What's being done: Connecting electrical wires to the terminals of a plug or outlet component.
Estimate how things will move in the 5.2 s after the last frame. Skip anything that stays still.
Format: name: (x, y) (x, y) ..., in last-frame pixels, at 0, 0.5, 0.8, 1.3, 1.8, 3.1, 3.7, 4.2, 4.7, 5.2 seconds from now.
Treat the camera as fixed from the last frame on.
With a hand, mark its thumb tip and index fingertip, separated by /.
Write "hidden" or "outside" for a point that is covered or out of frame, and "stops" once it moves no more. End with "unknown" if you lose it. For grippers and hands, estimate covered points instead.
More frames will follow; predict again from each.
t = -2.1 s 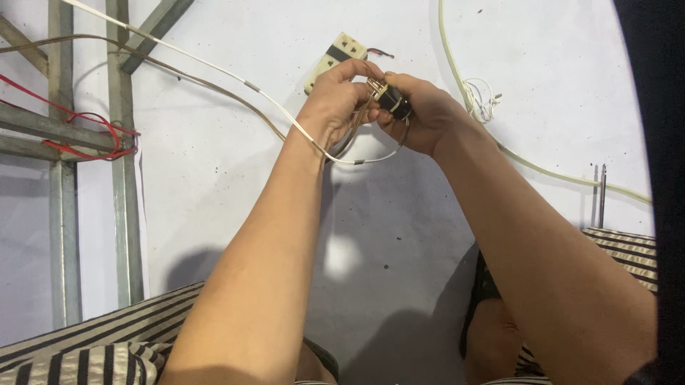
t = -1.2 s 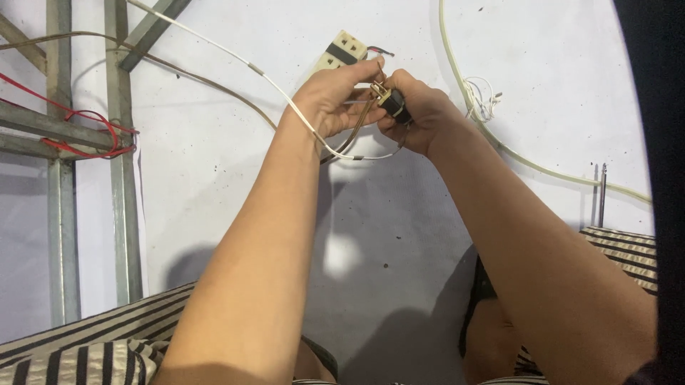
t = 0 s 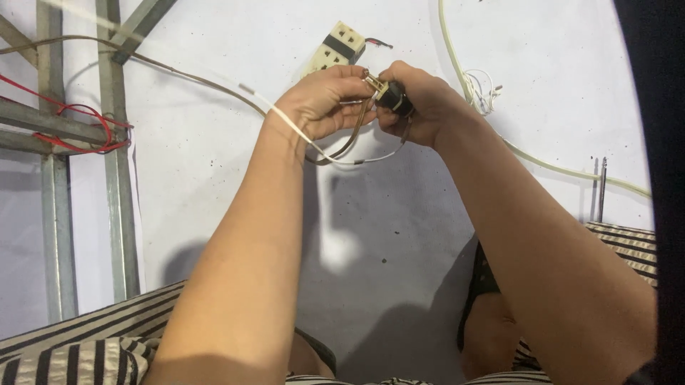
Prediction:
left hand: (377, 91)/(372, 82) (377, 78)/(377, 84) (380, 75)/(372, 78) (375, 66)/(365, 80) (382, 73)/(372, 75) (384, 79)/(370, 81) (380, 76)/(369, 77) (372, 77)/(369, 78) (371, 79)/(368, 75) (369, 83)/(363, 71)
right hand: (382, 84)/(382, 91) (381, 85)/(387, 87) (386, 86)/(393, 89) (375, 82)/(378, 91) (385, 56)/(368, 76) (380, 79)/(384, 82) (384, 75)/(383, 77) (387, 57)/(374, 70) (383, 56)/(375, 78) (381, 60)/(378, 78)

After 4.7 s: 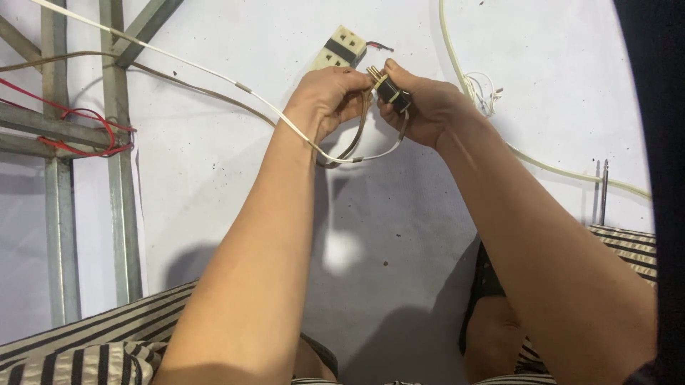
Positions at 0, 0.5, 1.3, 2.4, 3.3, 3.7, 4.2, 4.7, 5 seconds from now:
left hand: (372, 83)/(369, 78) (370, 87)/(364, 74) (377, 77)/(364, 74) (368, 77)/(366, 63) (383, 78)/(381, 77) (383, 79)/(388, 77) (383, 90)/(381, 90) (391, 86)/(381, 85) (387, 80)/(382, 81)
right hand: (384, 59)/(376, 81) (382, 64)/(379, 81) (376, 74)/(377, 81) (384, 78)/(378, 78) (380, 77)/(370, 74) (385, 87)/(371, 83) (394, 98)/(386, 77) (387, 90)/(373, 84) (380, 92)/(366, 86)

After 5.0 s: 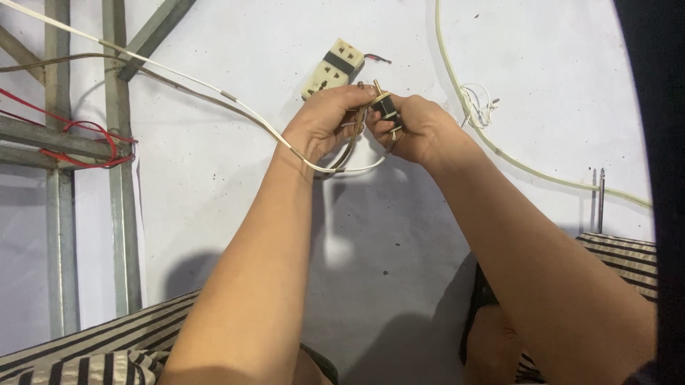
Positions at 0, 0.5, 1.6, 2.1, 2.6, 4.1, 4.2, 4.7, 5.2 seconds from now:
left hand: (384, 94)/(380, 94) (384, 91)/(383, 90) (373, 108)/(369, 111) (385, 110)/(378, 98) (378, 110)/(373, 102) (386, 100)/(376, 108) (384, 103)/(376, 107) (383, 110)/(379, 107) (379, 114)/(377, 107)
right hand: (378, 104)/(364, 98) (380, 103)/(371, 100) (370, 109)/(369, 116) (379, 106)/(374, 114) (385, 118)/(382, 112) (382, 115)/(379, 119) stops

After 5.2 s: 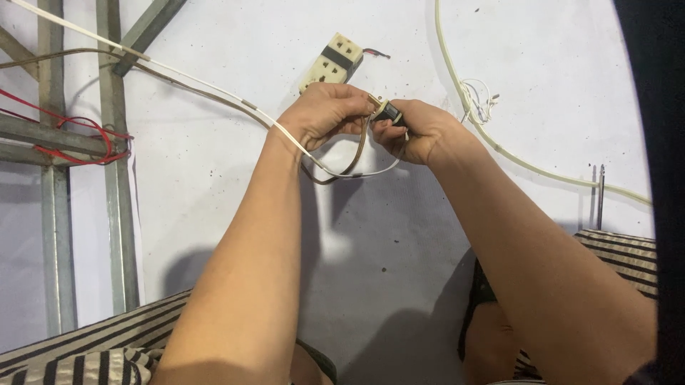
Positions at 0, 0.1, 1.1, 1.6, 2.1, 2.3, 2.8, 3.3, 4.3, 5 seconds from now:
black-taped plug with white cord: (392, 113) (391, 113) (391, 110) (392, 108) (393, 109) (389, 112) (391, 114) (392, 112) (383, 101) (376, 105)
left hand: (377, 110)/(375, 103) (375, 110)/(372, 102) (380, 107)/(373, 104) (374, 101)/(371, 99) (375, 101)/(372, 100) (371, 107)/(367, 106) (376, 112)/(369, 114) (377, 104)/(371, 104) (361, 89)/(359, 78) (360, 94)/(356, 89)
right hand: (376, 112)/(376, 115) (377, 112)/(377, 114) (377, 107)/(376, 112) (377, 101)/(376, 113) (378, 101)/(379, 111) (376, 101)/(377, 115) (377, 102)/(373, 112) (382, 88)/(378, 106) (372, 69)/(373, 88) (376, 75)/(377, 99)

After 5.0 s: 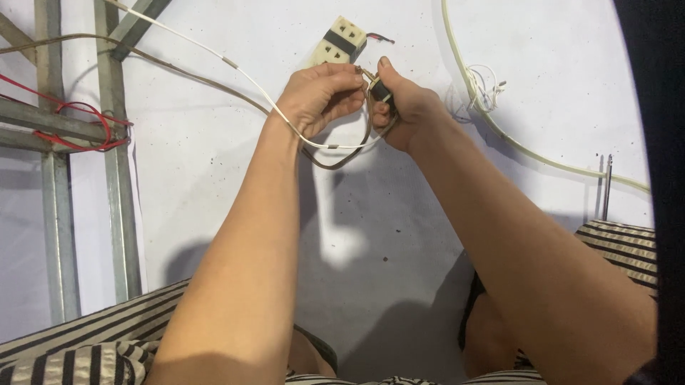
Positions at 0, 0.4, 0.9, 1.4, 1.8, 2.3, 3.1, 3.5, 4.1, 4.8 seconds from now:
left hand: (364, 79)/(359, 74) (364, 82)/(360, 78) (364, 82)/(359, 76) (364, 82)/(359, 78) (361, 64)/(360, 75) (355, 67)/(356, 75) (354, 64)/(354, 74) (358, 65)/(358, 67) (364, 67)/(362, 75) (364, 62)/(362, 68)
right hand: (379, 59)/(380, 85) (377, 60)/(381, 87) (375, 62)/(381, 88) (376, 62)/(382, 90) (376, 60)/(379, 88) (376, 58)/(377, 78) (372, 59)/(374, 71) (374, 57)/(374, 73) (379, 64)/(376, 66) (379, 65)/(374, 72)

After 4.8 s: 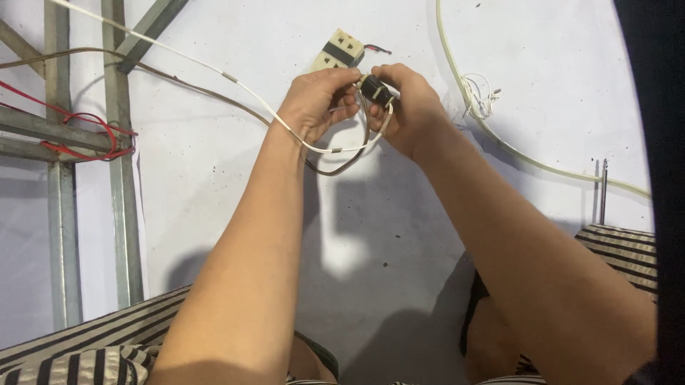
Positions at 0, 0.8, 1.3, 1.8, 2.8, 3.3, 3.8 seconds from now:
black-taped plug with white cord: (376, 91) (381, 85) (387, 91) (385, 95) (389, 94) (387, 102) (382, 102)
left hand: (361, 72)/(360, 78) (369, 72)/(363, 71) (374, 81)/(371, 73) (377, 87)/(371, 81) (376, 85)/(370, 88) (372, 93)/(380, 108) (372, 84)/(377, 106)
right hand: (376, 74)/(371, 81) (371, 53)/(363, 68) (379, 76)/(386, 75) (376, 82)/(386, 80) (383, 89)/(395, 87) (386, 102)/(393, 94) (372, 95)/(377, 91)

